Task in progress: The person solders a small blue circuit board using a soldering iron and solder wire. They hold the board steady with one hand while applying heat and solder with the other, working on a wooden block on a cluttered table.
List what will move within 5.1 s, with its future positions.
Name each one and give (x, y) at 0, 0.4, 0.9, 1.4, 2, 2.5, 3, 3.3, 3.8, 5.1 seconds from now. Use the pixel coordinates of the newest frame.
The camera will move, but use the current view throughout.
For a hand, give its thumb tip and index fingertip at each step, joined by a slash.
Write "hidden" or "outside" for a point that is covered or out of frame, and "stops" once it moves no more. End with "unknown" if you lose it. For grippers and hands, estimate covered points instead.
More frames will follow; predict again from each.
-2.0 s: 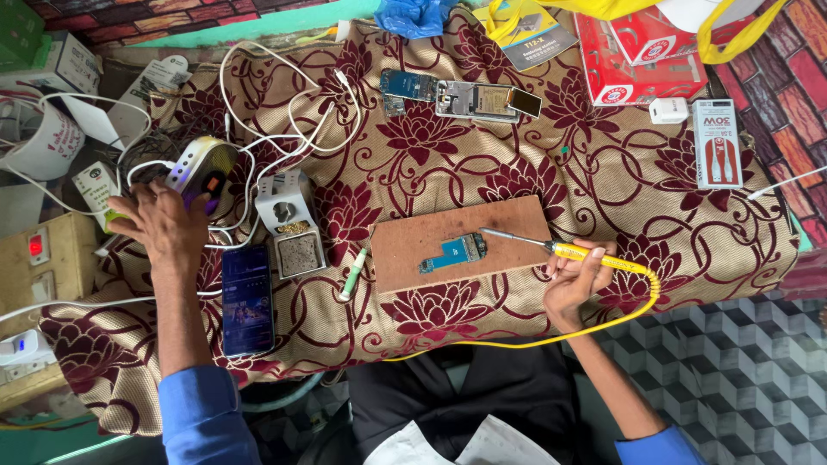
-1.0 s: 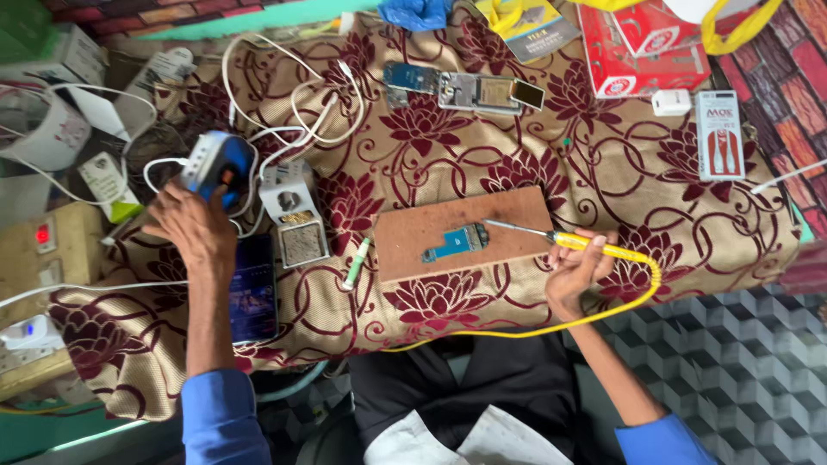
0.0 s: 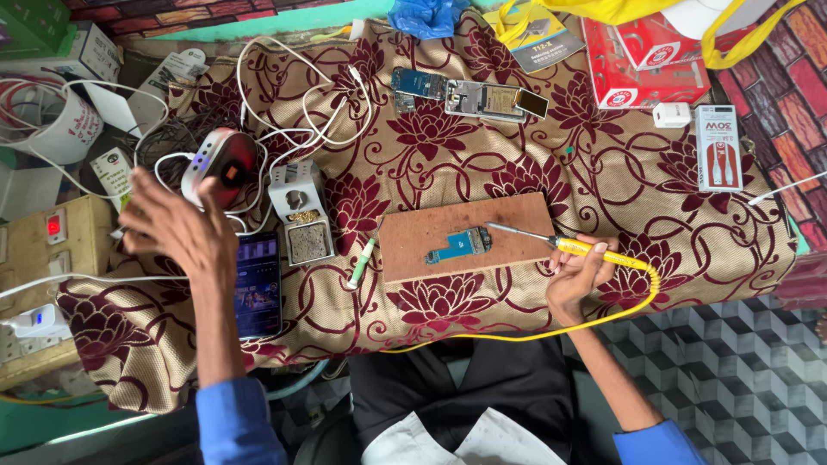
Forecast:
green screwdriver with white cap: (362, 264) (362, 264) (347, 259) (363, 279) (383, 268) (378, 266) (380, 278) (387, 274) stops
left hand: (207, 179)/(141, 177) (366, 295)/(340, 290) (349, 282)/(343, 292) (364, 287)/(359, 276) (383, 271)/(383, 266) (376, 268)/(375, 261) (379, 280)/(379, 273) (386, 278)/(381, 268) stops

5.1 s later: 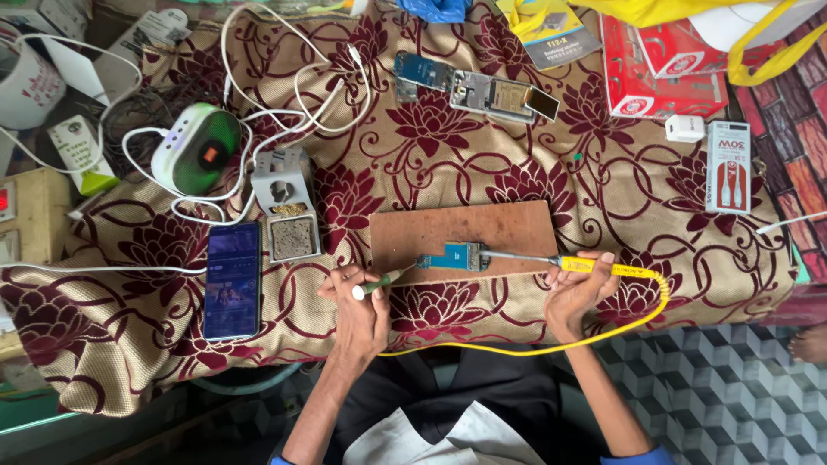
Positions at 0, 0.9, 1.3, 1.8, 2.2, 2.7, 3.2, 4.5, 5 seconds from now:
left hand: (379, 288)/(373, 276) (382, 289)/(376, 276) (384, 290)/(377, 274) (383, 290)/(378, 275) (386, 294)/(387, 282) stops

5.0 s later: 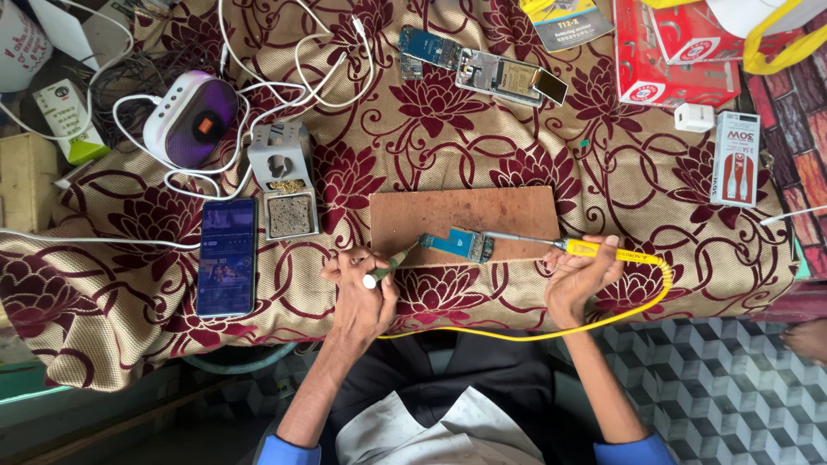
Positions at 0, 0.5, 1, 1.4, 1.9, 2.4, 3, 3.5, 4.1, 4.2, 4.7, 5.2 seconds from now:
yellow soldering iron: (579, 247) (583, 253) (578, 251) (583, 249) (584, 246) (577, 241) (570, 244) (558, 241) (560, 245) (559, 244) (566, 246) (570, 233)
green screwdriver with white cap: (386, 269) (379, 273) (386, 270) (385, 274) (378, 268) (388, 270) (404, 282) (416, 303) (397, 273) (379, 282) (359, 275) (350, 298)
blue L-shaped circuit board: (460, 243) (457, 243) (456, 242) (454, 239) (450, 232) (452, 228) (441, 229) (433, 234) (396, 223) (384, 224) (382, 227) (377, 230)
left hand: (389, 278)/(394, 265) (380, 279)/(375, 268) (387, 279)/(388, 268) (386, 282)/(385, 270) (377, 277)/(375, 266) (387, 283)/(390, 272) (406, 292)/(402, 273) (401, 319)/(415, 307) (401, 282)/(399, 261) (387, 286)/(387, 274) (365, 285)/(351, 273) (327, 334)/(362, 316)
right hand: (619, 239)/(589, 241) (624, 248)/(597, 248) (616, 245)/(590, 246) (627, 246)/(595, 243) (628, 248)/(596, 239) (613, 246)/(587, 236) (609, 247)/(581, 239) (591, 243)/(567, 235) (593, 244)/(571, 238) (592, 244)/(571, 238) (606, 251)/(580, 240) (605, 242)/(588, 232)

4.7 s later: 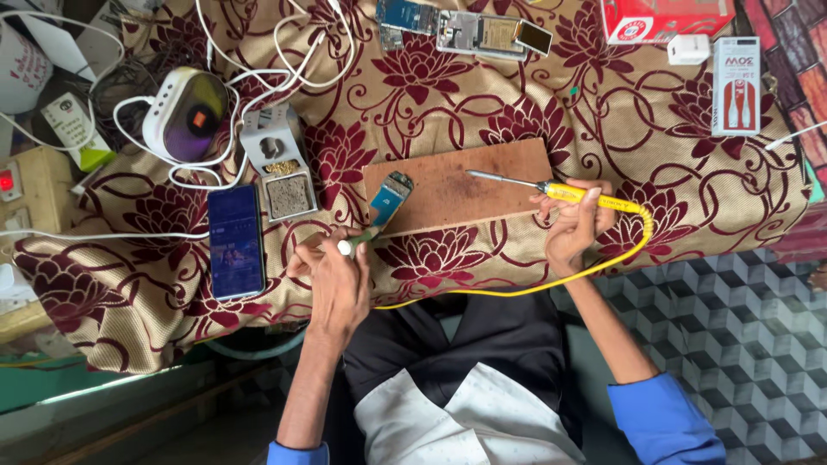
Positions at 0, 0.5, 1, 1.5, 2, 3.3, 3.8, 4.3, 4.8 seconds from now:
yellow soldering iron: (561, 192) (566, 180) (564, 180) (571, 181) (566, 177) (576, 185) (578, 192) (578, 189) (573, 195)
green screwdriver with white cap: (360, 239) (355, 261) (336, 217) (325, 228) stops
small grey-green circuit board: (390, 39) (390, 39) (390, 39) (390, 39) (390, 39) (390, 39) (390, 39) (451, 198) (451, 193)
left hand: (366, 247)/(352, 237) (335, 296)/(366, 276) (311, 255)/(351, 229) (370, 59)/(368, 52) (384, 29)/(377, 33) (560, 411)/(588, 346) (506, 236)/(474, 201) (484, 246)/(433, 198) (343, 266)/(321, 242)
right hand: (600, 192)/(575, 185) (600, 184)/(585, 177) (598, 186)/(581, 176) (601, 189)/(585, 176) (596, 186)/(579, 173) (613, 195)/(590, 181) (622, 201)/(594, 187) (620, 196)/(591, 184) (616, 194)/(584, 188)

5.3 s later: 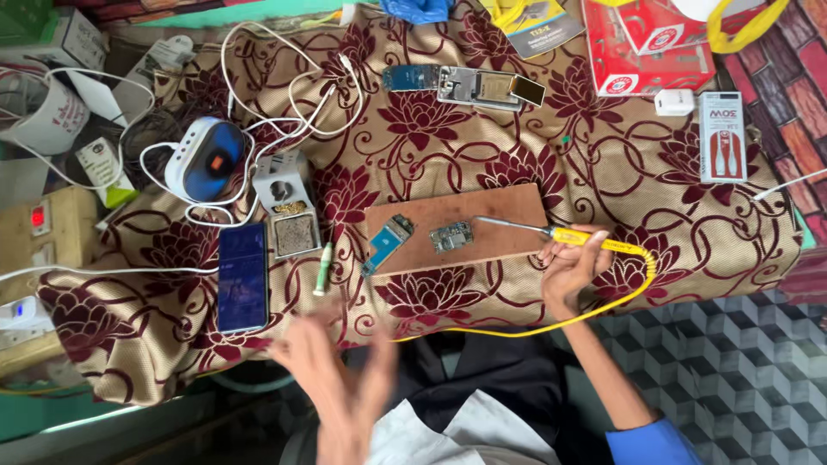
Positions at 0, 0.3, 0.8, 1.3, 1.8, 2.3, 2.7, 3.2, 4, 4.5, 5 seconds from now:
green screwdriver with white cap: (324, 267) (324, 267) (324, 267) (324, 267) (333, 258) (339, 289) (410, 243) (423, 238) (420, 241) (413, 265) (409, 266)
left hand: (371, 321)/(329, 303) (435, 338)/(409, 310) (433, 345)/(406, 326) (371, 307)/(321, 293) (335, 281)/(319, 277) (325, 301)/(312, 297) (411, 240)/(404, 237) (424, 235)/(410, 232) (433, 238)/(425, 234) (429, 260)/(414, 271) (423, 259)/(416, 268)
right hand: (610, 237)/(579, 229) (612, 234)/(583, 229) (616, 226)/(586, 218) (605, 227)/(582, 229) (595, 225)/(572, 226) (592, 227)/(570, 232) (605, 233)/(577, 230) stops

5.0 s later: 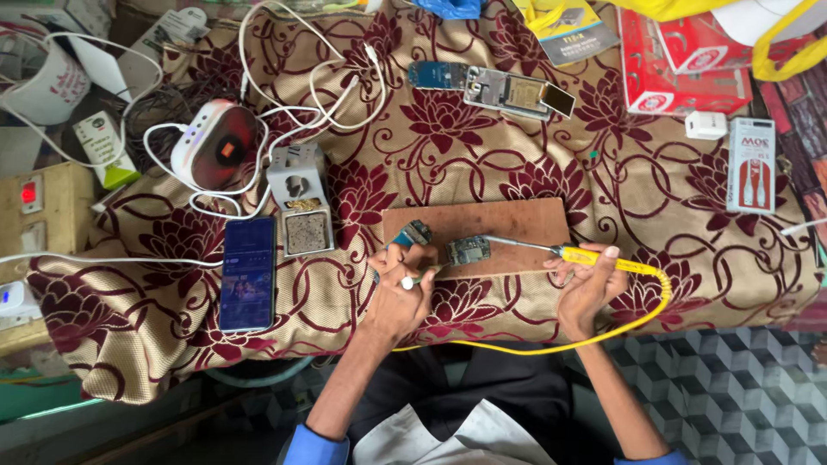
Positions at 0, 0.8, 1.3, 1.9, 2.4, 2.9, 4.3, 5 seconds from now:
green screwdriver with white cap: (417, 278) (430, 282) (437, 296) (445, 297) (445, 293) (447, 293) (436, 289) (435, 290)
left hand: (432, 271)/(423, 279) (443, 279)/(436, 279) (460, 293)/(438, 293) (470, 289)/(444, 295) (466, 292)/(453, 282) (466, 290)/(452, 280) (460, 285)/(442, 274) (458, 287)/(441, 272)

